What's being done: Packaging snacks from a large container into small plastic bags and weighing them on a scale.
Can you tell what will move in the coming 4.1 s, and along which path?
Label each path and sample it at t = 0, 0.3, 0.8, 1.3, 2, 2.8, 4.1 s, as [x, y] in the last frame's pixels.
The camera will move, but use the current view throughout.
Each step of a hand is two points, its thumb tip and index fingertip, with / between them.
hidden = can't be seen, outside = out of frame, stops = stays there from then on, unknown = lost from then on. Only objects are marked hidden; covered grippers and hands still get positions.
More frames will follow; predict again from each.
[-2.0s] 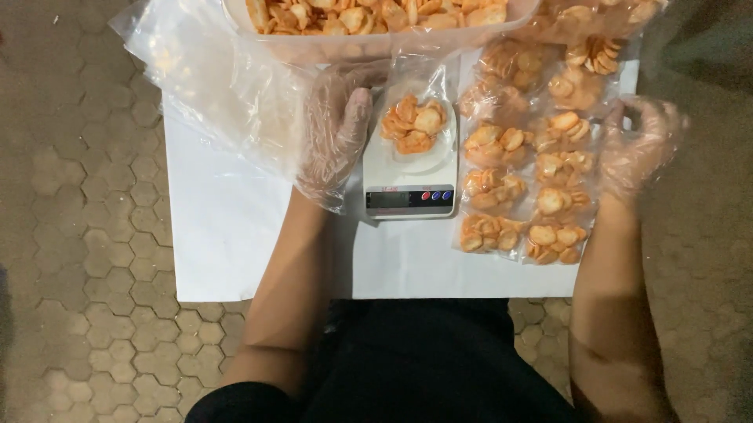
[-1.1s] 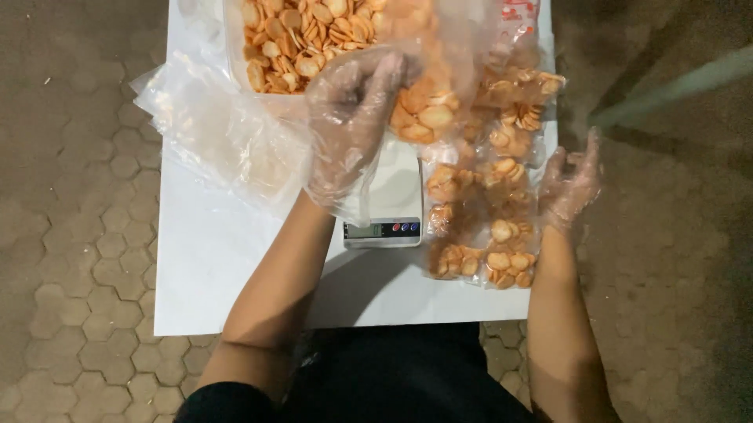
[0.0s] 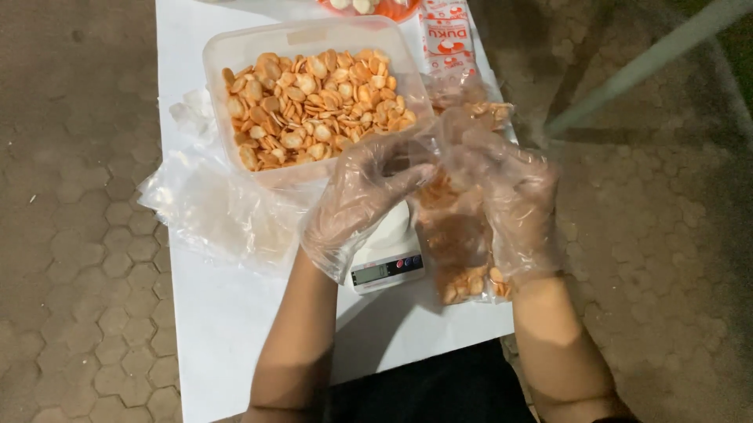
small filled bag of orange crackers: [445, 176] [434, 188] [427, 201] [451, 224] [484, 143] stops
left hand: [440, 163]/[433, 152] [418, 179]/[425, 178] [418, 184]/[436, 182] [444, 215]/[448, 213] [215, 279]/[205, 271] unknown
right hand: [468, 153]/[461, 135] [445, 177]/[451, 149] [454, 211]/[444, 199] [472, 212]/[473, 199] [534, 141]/[549, 122] unknown

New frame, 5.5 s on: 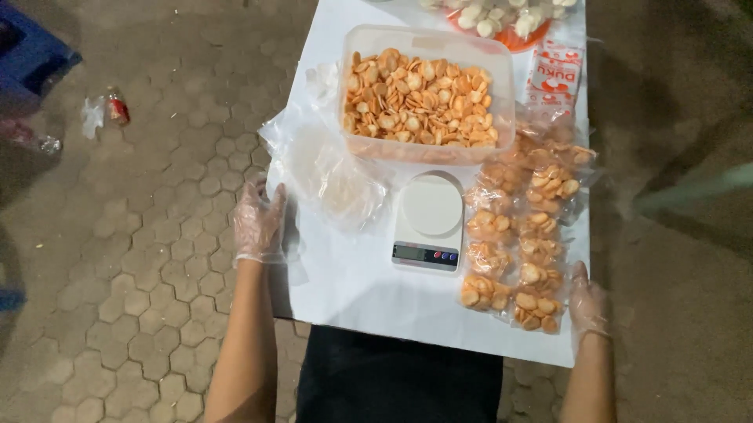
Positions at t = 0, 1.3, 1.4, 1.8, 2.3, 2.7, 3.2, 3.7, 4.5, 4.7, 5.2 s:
stack of empty clear plastic bags: [326, 168] [318, 152] [317, 158] [317, 174] [313, 160] stops
single clear plastic bag: hidden hidden hidden hidden [314, 191] [374, 202] [478, 143] [501, 120] [507, 125] [510, 125] [511, 111]
left hand: [284, 184]/[265, 179] [304, 112]/[298, 115] [295, 119]/[293, 121] [288, 140]/[292, 128] [329, 182]/[323, 181] [394, 199]/[382, 201] [478, 142]/[486, 133] [496, 113]/[504, 105] [506, 101]/[504, 102] [510, 116]/[515, 103] [506, 98]/[496, 97]
right hand: [578, 263]/[565, 291] [578, 263]/[570, 290] [581, 264]/[575, 289] [578, 265]/[573, 288] [613, 270]/[622, 267] [528, 228]/[516, 221] [489, 135]/[490, 132] [509, 109]/[515, 86] [506, 120]/[524, 115] [522, 113]/[535, 115] [520, 119]/[551, 73]

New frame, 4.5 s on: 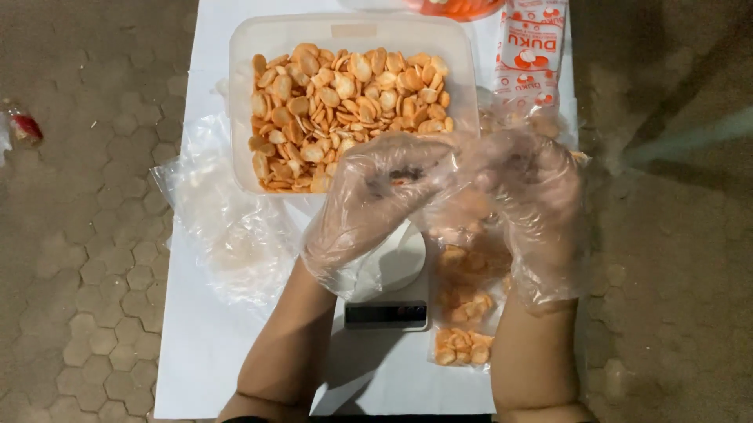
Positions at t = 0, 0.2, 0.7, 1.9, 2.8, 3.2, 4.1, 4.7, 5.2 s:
single clear plastic bag: [459, 188] [463, 191] [459, 183] [476, 235] [420, 191] [397, 157] [290, 107] [319, 108] [302, 114]
pinch of orange crackers: hidden hidden hidden hidden hidden hidden [404, 118] [398, 46] [337, 85]
left hand: [451, 166]/[450, 161] [459, 192]/[468, 155] [448, 171]/[433, 168] [467, 169]/[485, 190] [370, 190]/[376, 171] [357, 156]/[367, 140] [252, 119]/[268, 104] [275, 117]/[284, 108] [265, 119]/[288, 127]
right hand: [458, 172]/[484, 159] [481, 166]/[500, 168] [476, 184]/[519, 114] [493, 184]/[496, 187] [495, 204]/[476, 170] [499, 160]/[495, 137] [406, 131]/[397, 133] [405, 44]/[428, 33] [352, 73]/[356, 75]

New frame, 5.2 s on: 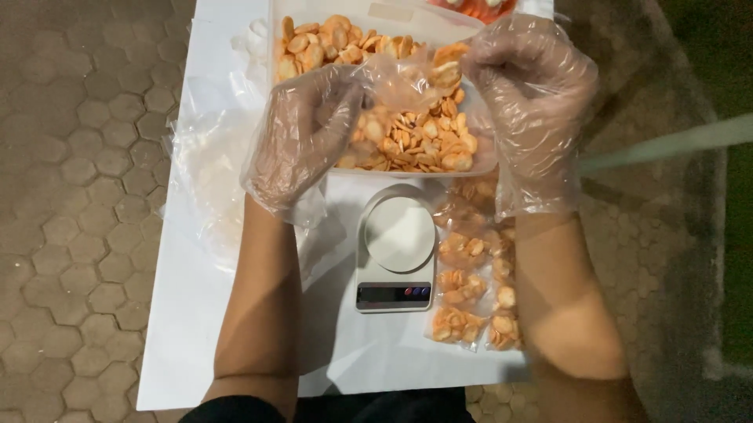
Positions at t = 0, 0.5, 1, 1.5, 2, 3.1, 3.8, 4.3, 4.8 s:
single clear plastic bag: [394, 88] [400, 95] [390, 101] [381, 110] [374, 117] [373, 98] [342, 94] [335, 75] [352, 85]
left hand: [362, 87]/[369, 99] [355, 88]/[367, 113] [338, 96]/[352, 123] [327, 100]/[348, 123] [323, 103]/[330, 129] [328, 85]/[334, 114] [304, 85]/[314, 95] [290, 83]/[300, 89] [299, 80]/[299, 99]
right hand: [460, 56]/[476, 58] [475, 59]/[483, 62] [598, 326]/[598, 323] [563, 326]/[572, 320] [562, 321]/[568, 318] [559, 317]/[560, 314] [562, 316]/[562, 313] [596, 283]/[603, 281] [399, 155]/[390, 118]

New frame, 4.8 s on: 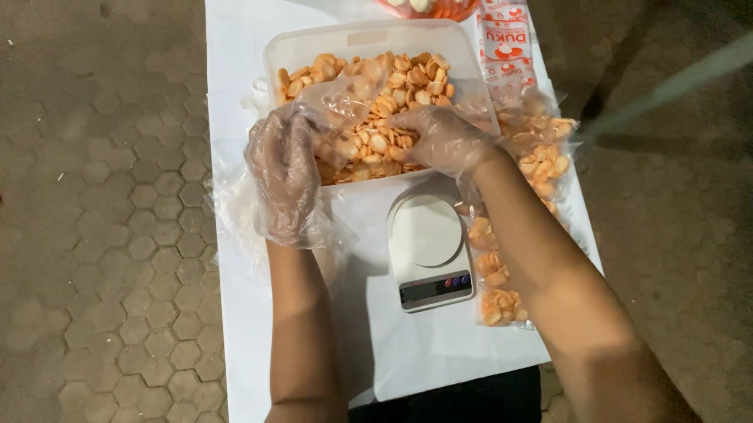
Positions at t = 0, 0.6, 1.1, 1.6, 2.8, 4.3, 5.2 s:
single clear plastic bag: [344, 106] [366, 107] [373, 107] [366, 110] [359, 111] [363, 116] [357, 118]
pinch of orange crackers: hidden hidden [409, 139] [432, 90] [389, 80] hidden hidden
pinch of orange crackers: hidden hidden hidden hidden hidden [439, 59] [386, 103]
left hand: [299, 114]/[304, 130] [326, 118]/[335, 136] [327, 117]/[335, 136] [328, 115]/[337, 134] [313, 121]/[329, 136] stops
right hand: [405, 157]/[389, 127] [417, 150]/[399, 129] [406, 152]/[400, 139] [426, 104]/[427, 68] [399, 76]/[395, 44] [435, 61]/[439, 33] [382, 109]/[391, 90]

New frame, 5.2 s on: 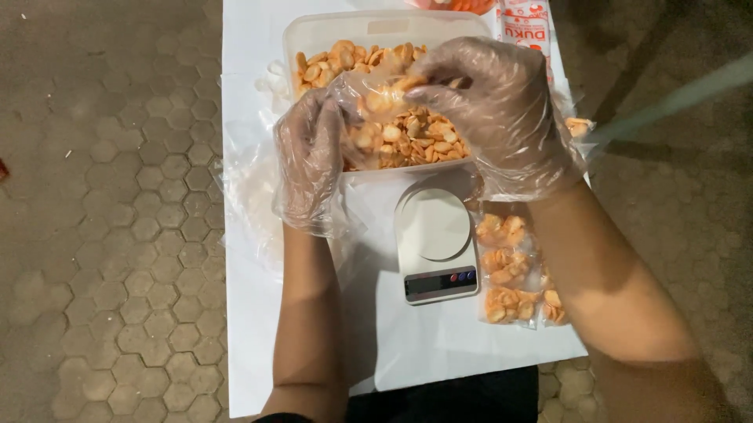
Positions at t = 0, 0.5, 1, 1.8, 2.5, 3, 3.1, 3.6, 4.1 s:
single clear plastic bag: [374, 100] [378, 97] [417, 86] [407, 111] [392, 88] [403, 92] stops
pinch of orange crackers: [406, 85] [385, 93] hidden hidden hidden hidden hidden hidden hidden
pinch of orange crackers: hidden hidden hidden hidden [430, 115] [465, 57] [475, 27] [431, 37] [445, 36]
left hand: [331, 103]/[345, 123] [331, 103]/[341, 126] [336, 123]/[351, 68] [402, 142]/[386, 113] [379, 121]/[371, 127] [383, 122]/[385, 116] [384, 122]/[390, 125] [378, 124]/[388, 117] [377, 123]/[377, 105]
right hand: [402, 90]/[413, 71] [420, 91]/[415, 83] [464, 52]/[522, 84] [438, 70]/[571, 50] [420, 139]/[417, 120] [463, 57]/[462, 40] [473, 22]/[476, 2] [444, 29]/[435, 20] [446, 35]/[446, 8]

